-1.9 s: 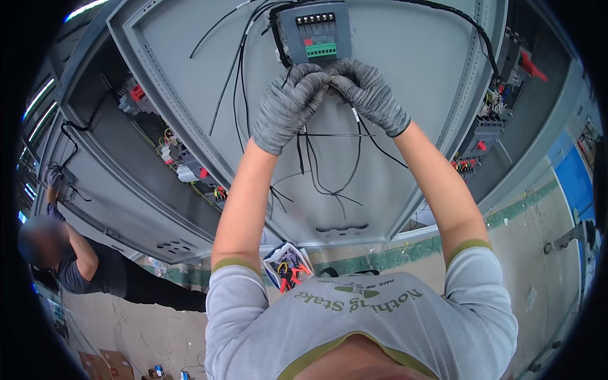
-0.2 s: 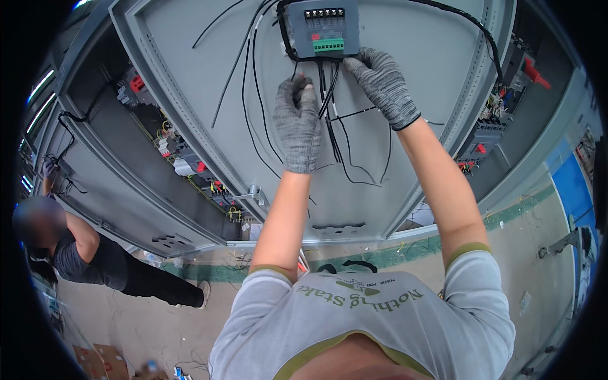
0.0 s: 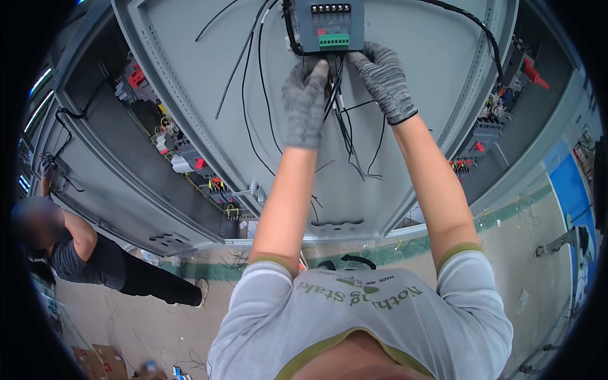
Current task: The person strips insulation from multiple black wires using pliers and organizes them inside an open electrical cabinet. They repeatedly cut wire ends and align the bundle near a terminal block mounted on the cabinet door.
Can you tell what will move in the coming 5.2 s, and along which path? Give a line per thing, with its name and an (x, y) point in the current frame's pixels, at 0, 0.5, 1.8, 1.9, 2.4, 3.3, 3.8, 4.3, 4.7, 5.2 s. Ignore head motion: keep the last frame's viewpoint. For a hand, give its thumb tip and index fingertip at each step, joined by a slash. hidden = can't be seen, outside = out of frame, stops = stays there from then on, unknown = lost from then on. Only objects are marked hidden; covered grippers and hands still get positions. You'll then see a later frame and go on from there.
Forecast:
left hand: (326, 65)/(324, 63) (325, 55)/(326, 49) (316, 55)/(328, 55) (319, 58)/(329, 58) (324, 64)/(327, 61) (321, 58)/(327, 57) (324, 56)/(328, 56) (342, 63)/(330, 60) (339, 65)/(321, 65) (331, 69)/(323, 69)
right hand: (350, 53)/(353, 53) (353, 59)/(355, 58) (348, 59)/(348, 66) (349, 57)/(349, 62) (353, 57)/(349, 66) (351, 61)/(353, 56) (349, 60)/(353, 59) (353, 65)/(354, 57) (353, 65)/(354, 56) (348, 63)/(351, 55)

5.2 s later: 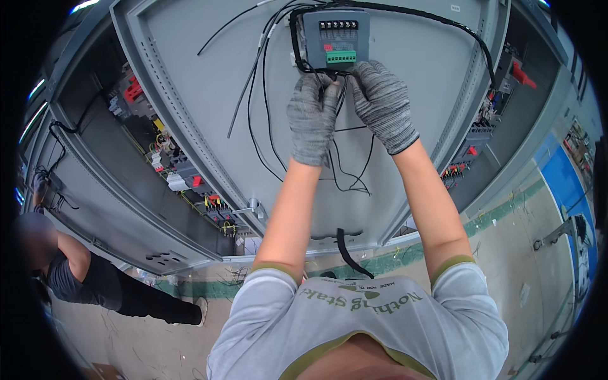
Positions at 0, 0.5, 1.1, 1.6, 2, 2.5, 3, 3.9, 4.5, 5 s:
bundle of black wires with white labels: (340, 114) (337, 127) (330, 125) (330, 124) (338, 122) (339, 120) (338, 121) (340, 122) (341, 127) (332, 128)
left hand: (337, 85)/(329, 85) (334, 89)/(327, 84) (336, 79)/(336, 80) (338, 76)/(342, 80) (341, 76)/(344, 79) (343, 71)/(347, 75) (343, 72)/(348, 75) (337, 83)/(347, 84) (330, 141)/(331, 132) (312, 154)/(307, 145)
right hand: (353, 79)/(356, 71) (354, 79)/(354, 71) (358, 82)/(355, 76) (356, 78)/(357, 75) (354, 76)/(347, 88) (359, 85)/(360, 73) (358, 78)/(357, 73) (360, 79)/(358, 79) (358, 134)/(353, 129) (372, 140)/(371, 129)

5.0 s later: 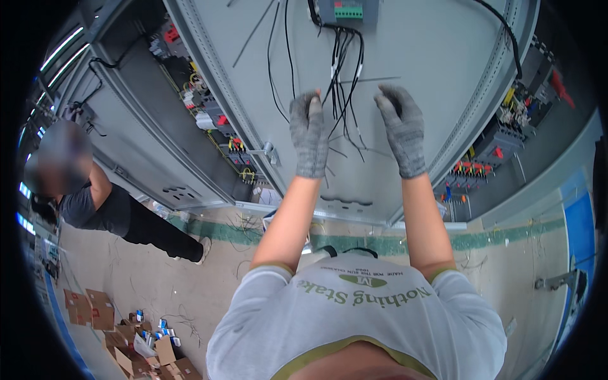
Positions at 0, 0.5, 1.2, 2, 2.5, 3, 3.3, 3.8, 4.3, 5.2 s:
bundle of black wires with white labels: (342, 82) (340, 87) (349, 98) (343, 97) (336, 100) (354, 92) (346, 94) (319, 113) stops
black cable tie: (369, 80) (369, 80) hidden hidden (312, 88) (297, 134) hidden hidden hidden hidden
left hand: (319, 102)/(317, 94) (315, 102)/(316, 97) (339, 85)/(334, 84) (317, 81)/(321, 80) (307, 91)/(308, 101) (295, 157)/(293, 168) (310, 233)/(307, 229) (301, 161)/(300, 155) (337, 145)/(340, 146) (381, 300)/(381, 298)
right hand: (379, 99)/(381, 90) (396, 165)/(391, 158) (335, 72)/(319, 65) (330, 74)/(321, 69) (336, 73)/(319, 73) (341, 65)/(327, 65) (337, 73)/(328, 68) (402, 89)/(399, 81) (412, 189)/(413, 184) (399, 318)/(398, 318)

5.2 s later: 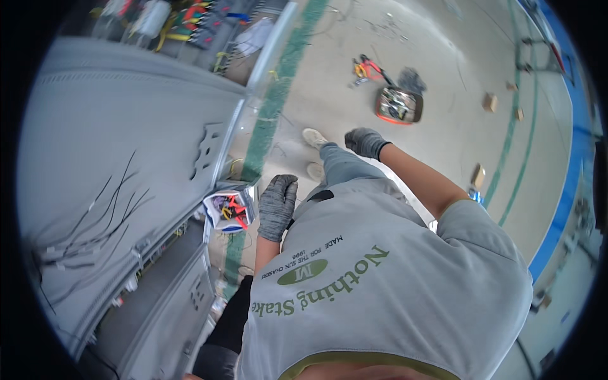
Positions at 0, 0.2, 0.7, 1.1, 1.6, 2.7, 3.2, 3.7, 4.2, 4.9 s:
bundle of black wires with white labels: (90, 233) (90, 233) (90, 233) (90, 233) (90, 233) (90, 233) (90, 233) (90, 233) (90, 233) (57, 199)
yellow-handled cutting pliers: (360, 70) (360, 70) (360, 70) (360, 70) (360, 70) (362, 73) (403, 74) (277, 135) (32, 160) hidden
left hand: (291, 184)/(290, 179) (322, 188)/(321, 183) (376, 152)/(373, 149) (382, 131)/(379, 130) (363, 94)/(360, 94) (362, 84)/(359, 80) (408, 100)/(403, 94) (328, 147)/(307, 134) (57, 254)/(53, 245) (35, 227)/(35, 217)
right hand: (346, 146)/(347, 145) (386, 183)/(386, 183) (415, 163)/(413, 162) (420, 160)/(420, 156) (402, 156)/(403, 149) (410, 144)/(409, 139) (394, 90)/(388, 72) (288, 136)/(270, 129) (40, 191)/(41, 178) unknown

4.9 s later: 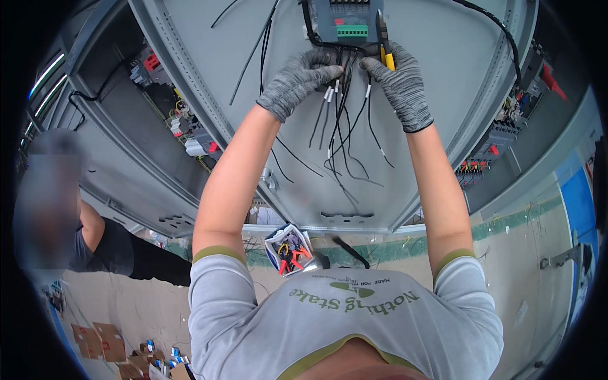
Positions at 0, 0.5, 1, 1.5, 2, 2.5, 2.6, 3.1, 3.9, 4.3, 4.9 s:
yellow-handled cutting pliers: (386, 50) (361, 125) (354, 122) (376, 133) (354, 156) (347, 167) (351, 161) (369, 97) (387, 121) (372, 170) (392, 111)
left hand: (344, 68)/(340, 64) (346, 69)/(346, 65) (348, 73)/(346, 60) (344, 72)/(344, 61) (324, 160)/(325, 152) (328, 175)/(333, 183) (330, 177)/(333, 184) (333, 170)/(334, 175) (353, 139)/(350, 127) (355, 177)/(349, 168) (362, 182)/(354, 171)
right hand: (365, 60)/(370, 53) (346, 124)/(349, 118) (333, 122)/(345, 120) (357, 126)/(358, 126) (341, 157)/(340, 153) (329, 173)/(337, 175) (330, 163)/(338, 167) (348, 99)/(353, 104) (367, 119)/(367, 119) (356, 170)/(357, 166) (367, 109)/(376, 104)

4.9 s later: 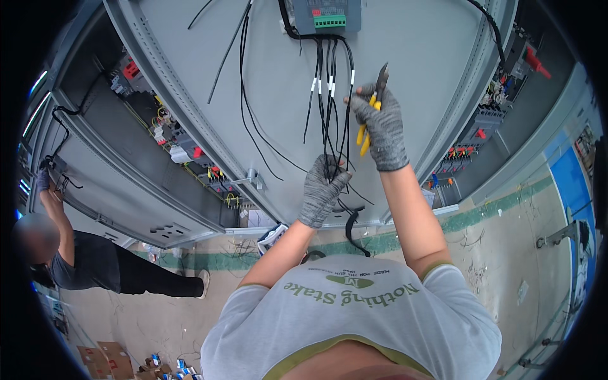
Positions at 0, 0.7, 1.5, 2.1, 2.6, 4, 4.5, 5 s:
bundle of black wires with white labels: (331, 95) (325, 96) (348, 92) (354, 91) (349, 95) (346, 93) (344, 88) (350, 88)
yellow-handled cutting pliers: (375, 101) (360, 106) (369, 108) (368, 110) (378, 110) (353, 133) (356, 138) (369, 135)
left hand: (350, 175)/(341, 165) (292, 134)/(285, 123) (340, 71)/(342, 62) (348, 80)/(359, 74) (348, 83)/(363, 77) (347, 80)/(364, 76) (329, 109)/(342, 97) (327, 113)/(342, 108)
right hand: (349, 100)/(359, 94) (333, 108)/(343, 101) (345, 103)/(349, 97) (346, 100)/(348, 94) (351, 105)/(362, 95) (332, 122)/(331, 120) (337, 119)/(336, 118) (349, 109)/(348, 115)

